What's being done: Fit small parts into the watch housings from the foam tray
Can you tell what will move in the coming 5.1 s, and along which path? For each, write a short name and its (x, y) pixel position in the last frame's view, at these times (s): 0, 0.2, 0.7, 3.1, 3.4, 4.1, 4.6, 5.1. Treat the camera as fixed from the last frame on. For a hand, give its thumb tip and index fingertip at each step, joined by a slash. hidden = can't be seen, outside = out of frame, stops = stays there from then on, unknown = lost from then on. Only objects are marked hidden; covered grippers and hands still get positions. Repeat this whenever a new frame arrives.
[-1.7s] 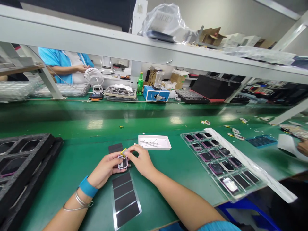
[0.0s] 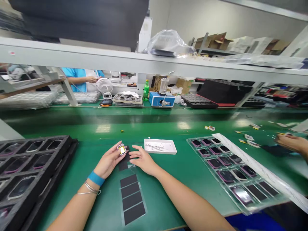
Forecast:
purple watch housing with yellow-taped battery: (122, 150) (116, 147) (74, 201) hidden hidden hidden hidden hidden
white watch housing with yellow-taped battery: (211, 128) (211, 128) hidden (200, 125) (188, 119) (133, 157) stops
left hand: (123, 149)/(123, 142) (121, 150)/(116, 139) (75, 201)/(70, 181) unknown
right hand: (130, 162)/(132, 147) (130, 161)/(132, 149) (130, 160)/(132, 151) (199, 126)/(203, 129) (187, 120)/(188, 119) (136, 156)/(134, 149) (133, 165)/(132, 163) (132, 166)/(133, 164)

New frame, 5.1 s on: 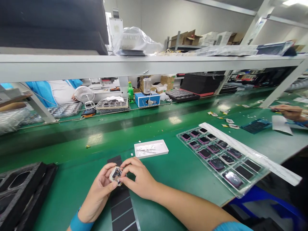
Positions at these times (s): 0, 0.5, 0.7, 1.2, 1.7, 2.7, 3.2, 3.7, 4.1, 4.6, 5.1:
white watch housing with yellow-taped battery: (116, 175) (117, 175) (118, 176) (119, 175) (111, 171) (104, 172) (107, 175) (107, 175) (115, 180) stops
left hand: (118, 178)/(115, 164) (116, 178)/(116, 165) (119, 178)/(116, 165) (122, 180)/(117, 166) (111, 172)/(109, 161) (105, 169)/(106, 165) (109, 170)/(109, 166) (111, 170)/(110, 166) (119, 173)/(119, 169) stops
right hand: (120, 181)/(121, 179) (133, 161)/(131, 162) (125, 174)/(123, 174) (125, 174)/(124, 178) (122, 173)/(123, 167) (119, 170)/(117, 173) (118, 175)/(117, 177) (120, 175)/(119, 177) (118, 179)/(120, 176) (118, 181)/(119, 175) (119, 179)/(118, 173)

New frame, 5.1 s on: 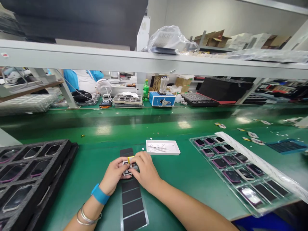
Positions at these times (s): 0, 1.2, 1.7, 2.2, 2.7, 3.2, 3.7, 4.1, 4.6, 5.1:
white watch housing with yellow-taped battery: (128, 169) (127, 168) (127, 159) (131, 164) (133, 165) (133, 165) (133, 167) (132, 166) (111, 147) (90, 208)
right hand: (131, 168)/(131, 163) (130, 162)/(127, 160) (128, 166)/(126, 161) (128, 179)/(126, 157) (129, 175)/(126, 162) (130, 175)/(126, 161) (129, 176)/(126, 161) (128, 177)/(126, 161) (134, 157)/(133, 151) (130, 165)/(130, 156)

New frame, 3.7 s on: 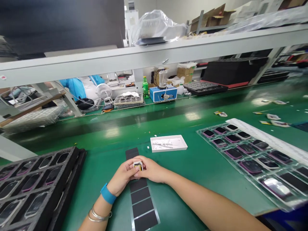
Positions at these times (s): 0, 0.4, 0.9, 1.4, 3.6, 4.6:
white watch housing with yellow-taped battery: (138, 166) (137, 165) (116, 149) (94, 211) hidden hidden
white watch housing with yellow-taped battery: (222, 114) (222, 114) (222, 114) hidden (199, 112) (121, 160)
left hand: (141, 166)/(143, 161) (139, 166)/(142, 161) (120, 152)/(116, 144) (95, 210)/(84, 200) (134, 159)/(135, 147) (122, 158)/(126, 149)
right hand: (136, 176)/(132, 161) (135, 176)/(132, 161) (139, 156)/(138, 150) (136, 164)/(136, 155) (195, 113)/(195, 114) (136, 160)/(136, 159)

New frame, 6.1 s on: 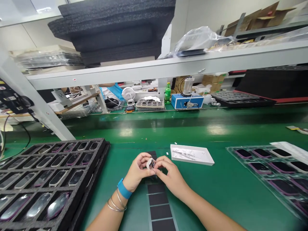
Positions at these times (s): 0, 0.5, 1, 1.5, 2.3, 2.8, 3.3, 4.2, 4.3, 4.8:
white watch housing with yellow-taped battery: (151, 164) (149, 161) (152, 166) (153, 166) (148, 161) (156, 173) (143, 163) (143, 164) (143, 165) (150, 170)
left hand: (155, 172)/(149, 157) (151, 164)/(147, 155) (154, 169)/(150, 157) (157, 171)/(152, 159) (149, 160)/(146, 153) (160, 172)/(160, 166) (145, 161)/(146, 158) (146, 161)/(146, 159) (147, 161)/(146, 159) (155, 165)/(154, 162)
right hand: (154, 169)/(155, 171) (185, 148)/(183, 150) (159, 166)/(157, 167) (159, 167)/(157, 171) (160, 171)/(157, 168) (157, 165)/(155, 164) (153, 166)/(151, 167) (151, 170)/(151, 171) (151, 171)/(151, 172) (154, 169)/(156, 168)

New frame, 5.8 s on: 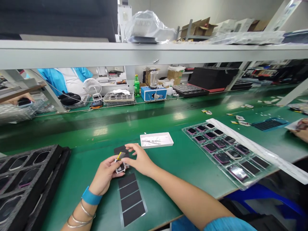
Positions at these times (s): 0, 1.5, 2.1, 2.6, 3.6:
white watch housing with yellow-taped battery: (121, 166) (121, 165) (121, 161) (120, 159) (124, 164)
left hand: (124, 160)/(124, 155) (127, 164)/(127, 157) (118, 162)/(123, 152) (122, 159)/(123, 150) (128, 165)/(131, 159)
right hand: (123, 160)/(123, 148) (125, 156)/(123, 156) (124, 159)/(121, 161) (124, 162)/(120, 152) (120, 175)/(116, 158)

